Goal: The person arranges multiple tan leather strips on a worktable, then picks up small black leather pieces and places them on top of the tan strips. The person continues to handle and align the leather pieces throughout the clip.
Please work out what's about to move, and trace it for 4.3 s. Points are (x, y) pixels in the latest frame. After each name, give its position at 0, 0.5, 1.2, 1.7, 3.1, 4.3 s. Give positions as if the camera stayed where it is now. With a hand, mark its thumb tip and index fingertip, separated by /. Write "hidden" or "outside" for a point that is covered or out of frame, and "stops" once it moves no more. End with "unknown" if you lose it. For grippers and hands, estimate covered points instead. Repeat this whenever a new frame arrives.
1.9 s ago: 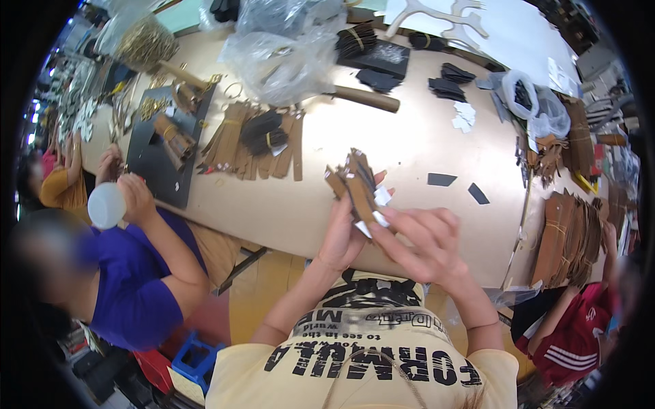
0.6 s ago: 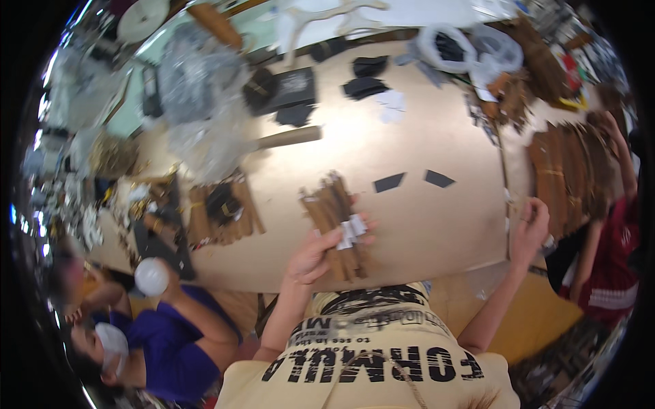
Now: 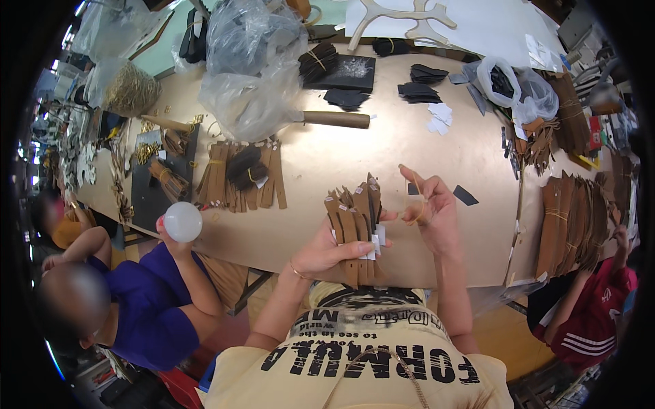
bundle of tan strips with white labels: (356, 227) (379, 224) (331, 214) (367, 203) (383, 257) (379, 273)
yellow rubber band: (421, 204) (408, 217) (331, 210) (362, 212) (433, 193) (386, 242)
left hand: (371, 246)/(381, 209) (388, 250)/(390, 216) (347, 223)/(350, 204) (384, 223)/(376, 203) (383, 280)/(395, 230) (375, 285)/(380, 251)
right hand: (415, 207)/(421, 194) (387, 261)/(398, 170) (411, 229)/(427, 228) (439, 195)/(424, 171) (445, 208)/(440, 153) (377, 282)/(379, 248)

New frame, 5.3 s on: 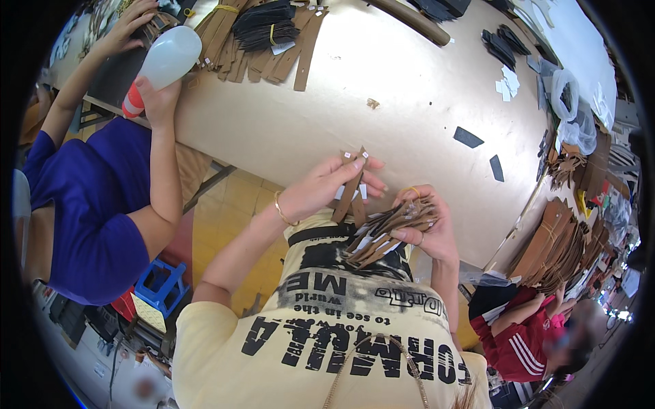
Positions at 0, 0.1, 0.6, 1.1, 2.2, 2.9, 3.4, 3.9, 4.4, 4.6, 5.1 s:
bundle of tan strips with white labels: (394, 227) (395, 228) (387, 230) (389, 228) (415, 145) (449, 249) (388, 113) (404, 189) (381, 176) (391, 196) (304, 151)
yellow rubber band: (411, 190) (411, 192) (411, 185) hidden (476, 153) (445, 159) (384, 118) (450, 192) (361, 186) (340, 179) (296, 163)
left hand: (361, 158)/(381, 169) (366, 150)/(382, 160) (399, 198)/(407, 173) (399, 193)/(375, 161) (416, 176)/(431, 146) (421, 246)/(451, 226) (399, 132)/(398, 111) (386, 219)/(403, 186) (380, 205)/(383, 173) (372, 221)/(375, 187) (305, 181)/(297, 141)
right hand: (394, 237)/(406, 198) (392, 240)/(403, 200) (375, 232)/(397, 186) (377, 225)/(395, 179) (461, 174)/(471, 112) (444, 132)/(436, 116) (527, 203)/(517, 158) (423, 263)/(424, 122) (478, 267)/(531, 204) (389, 223)/(403, 166) (342, 167)/(364, 107)

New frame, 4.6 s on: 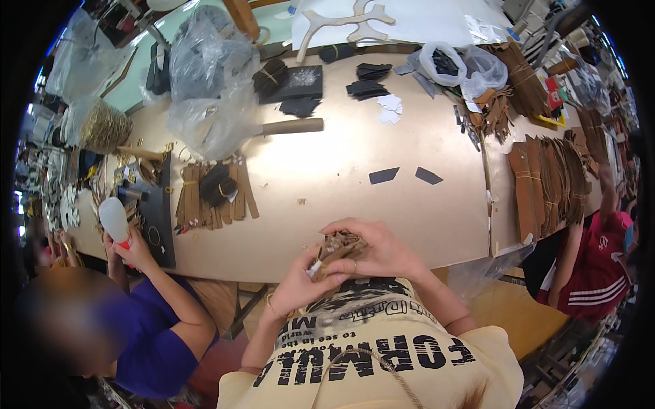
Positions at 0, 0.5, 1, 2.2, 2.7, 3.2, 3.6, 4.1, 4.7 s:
bundle of tan strips with white labels: (335, 254) (280, 253) (241, 246) (231, 249) stops
yellow rubber band: (305, 260) (278, 265) (242, 250) hidden hidden hidden hidden hidden (231, 246)
bundle of plain tan strips: (495, 112) (495, 112) (495, 112) (509, 113) (504, 117) (519, 122) (524, 124) (528, 121) (536, 107)
left hand: (342, 277)/(336, 253) (290, 272)/(274, 249) (246, 260)/(233, 243) (389, 219)/(392, 197) (381, 216)/(383, 192) (374, 218)/(377, 195) (477, 164)/(487, 136) (518, 119)/(519, 106) (530, 100)/(523, 79)
right hand: (330, 271)/(324, 232) (293, 252)/(289, 209) (411, 157)/(411, 132) (513, 132)/(517, 123) (494, 127)/(499, 124) (535, 118)/(529, 113) (537, 115)/(535, 112) (539, 124)/(544, 109) (535, 120)/(540, 106)

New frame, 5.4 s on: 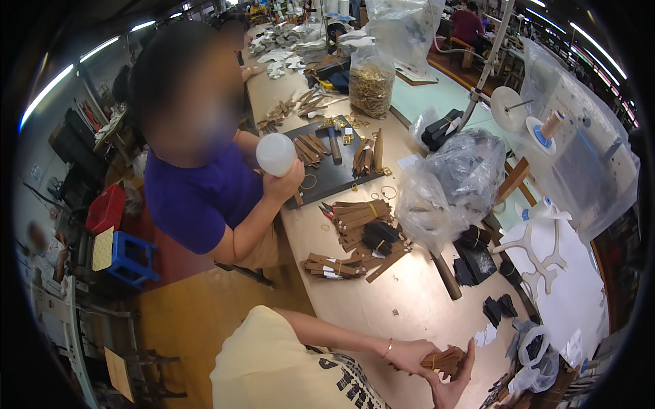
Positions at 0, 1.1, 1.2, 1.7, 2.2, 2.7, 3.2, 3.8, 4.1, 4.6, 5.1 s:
bundle of plain tan strips: (444, 361) (410, 333) (410, 333) (377, 384) (400, 328) (404, 358) (400, 350) (402, 334) (388, 334) (374, 309) (400, 333)
yellow rubber band: (435, 361) (403, 335) (403, 335) (434, 382) outside stops
tan leather strip: hidden hidden hidden hidden hidden hidden hidden hidden (404, 339) (414, 346) (424, 348)
left hand: (430, 378)/(432, 369) (402, 350)/(404, 345) (401, 350)/(403, 345) (366, 389)/(367, 387) (400, 353)/(402, 348) (390, 371)/(395, 359) (399, 350)/(410, 363) (405, 340)/(414, 341) (395, 340)/(401, 334) (382, 311)/(385, 301) (412, 348)/(416, 336)
right hand: (440, 365)/(473, 340) (407, 356)/(418, 340) (406, 356)/(417, 340) (472, 380)/(475, 381) outside (403, 369)/(412, 353) (406, 349)/(405, 332) (395, 354)/(406, 355) (397, 356)/(403, 357) (419, 358)/(427, 358) (405, 360)/(414, 358)

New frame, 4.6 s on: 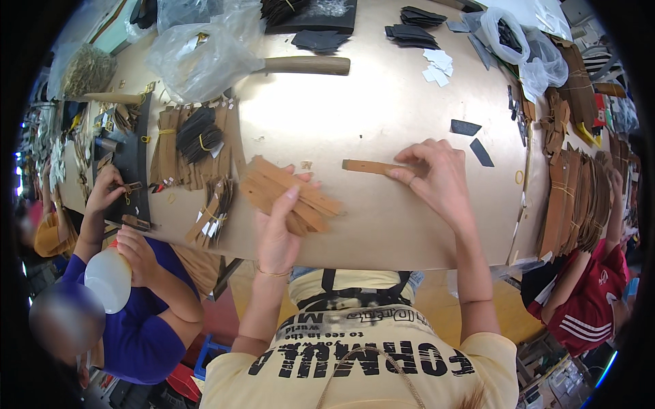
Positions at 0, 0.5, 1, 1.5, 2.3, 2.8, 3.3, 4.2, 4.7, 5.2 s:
bundle of plain tan strips: (287, 194) (341, 182) (334, 184) (316, 184) (334, 200) (303, 189) (333, 191) (330, 202) (303, 207) (308, 201)
tan leather strip: hidden hidden hidden (394, 144) (388, 212) (369, 197) (382, 191) stops
tan leather strip: hidden hidden hidden hidden hidden hidden hidden (368, 200) (373, 212) (379, 212)
left hand: (293, 188)/(288, 169) (374, 179)/(362, 158) (362, 185)/(350, 163) (325, 175)/(320, 155) (362, 219)/(356, 199) (327, 192)/(317, 167) (357, 198)/(348, 168) (353, 204)/(341, 182) (315, 204)/(309, 175) (328, 194)/(321, 172)
right hand: (401, 167)/(409, 157) (386, 198)/(394, 182) (388, 180)/(390, 179) (405, 150)/(401, 132) (396, 203)/(394, 179) (401, 199)/(402, 192) (377, 216)/(377, 204) (387, 214)/(386, 199) (409, 206)/(412, 198) (398, 191)/(393, 178)

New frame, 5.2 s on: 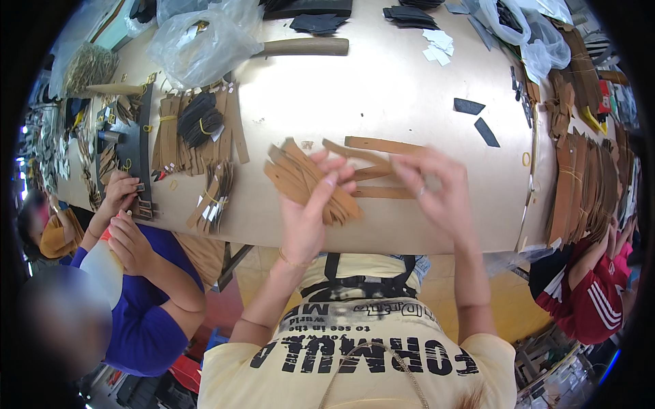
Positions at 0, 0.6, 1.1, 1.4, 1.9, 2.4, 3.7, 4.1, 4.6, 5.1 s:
bundle of plain tan strips: (309, 182) (323, 161) (322, 151) (319, 165) (248, 207) (326, 197) (305, 144) (295, 148) (277, 200) (286, 125)
tan leather strip: (386, 145) (382, 130) (380, 120) stops
tan leather strip: (360, 155) (384, 146) stops
tan leather strip: hidden hidden (330, 135) (348, 159) (358, 214) (380, 207) stops
tan leather strip: hidden hidden hidden hidden hidden hidden (327, 122) (324, 126) (374, 115) hidden
tan leather strip: hidden hidden hidden hidden hidden hidden hidden hidden (344, 210) (364, 111)
left hand: (329, 174)/(322, 152) (314, 149)/(344, 130) (322, 149)/(336, 121) (335, 162)/(339, 145) (260, 200)/(253, 182) (346, 195)/(347, 178) (317, 124)/(314, 111) (310, 126)/(302, 113) (304, 207)/(301, 183) (321, 121)/(314, 104)
right hand: (401, 170)/(396, 157) (411, 131)/(411, 114) (370, 160)/(377, 149) (378, 177)/(376, 172) (384, 232)/(385, 222) (442, 194)/(432, 187) (371, 137)/(363, 130) (378, 104)/(351, 133) (374, 215)/(363, 182) (407, 123)/(406, 86)

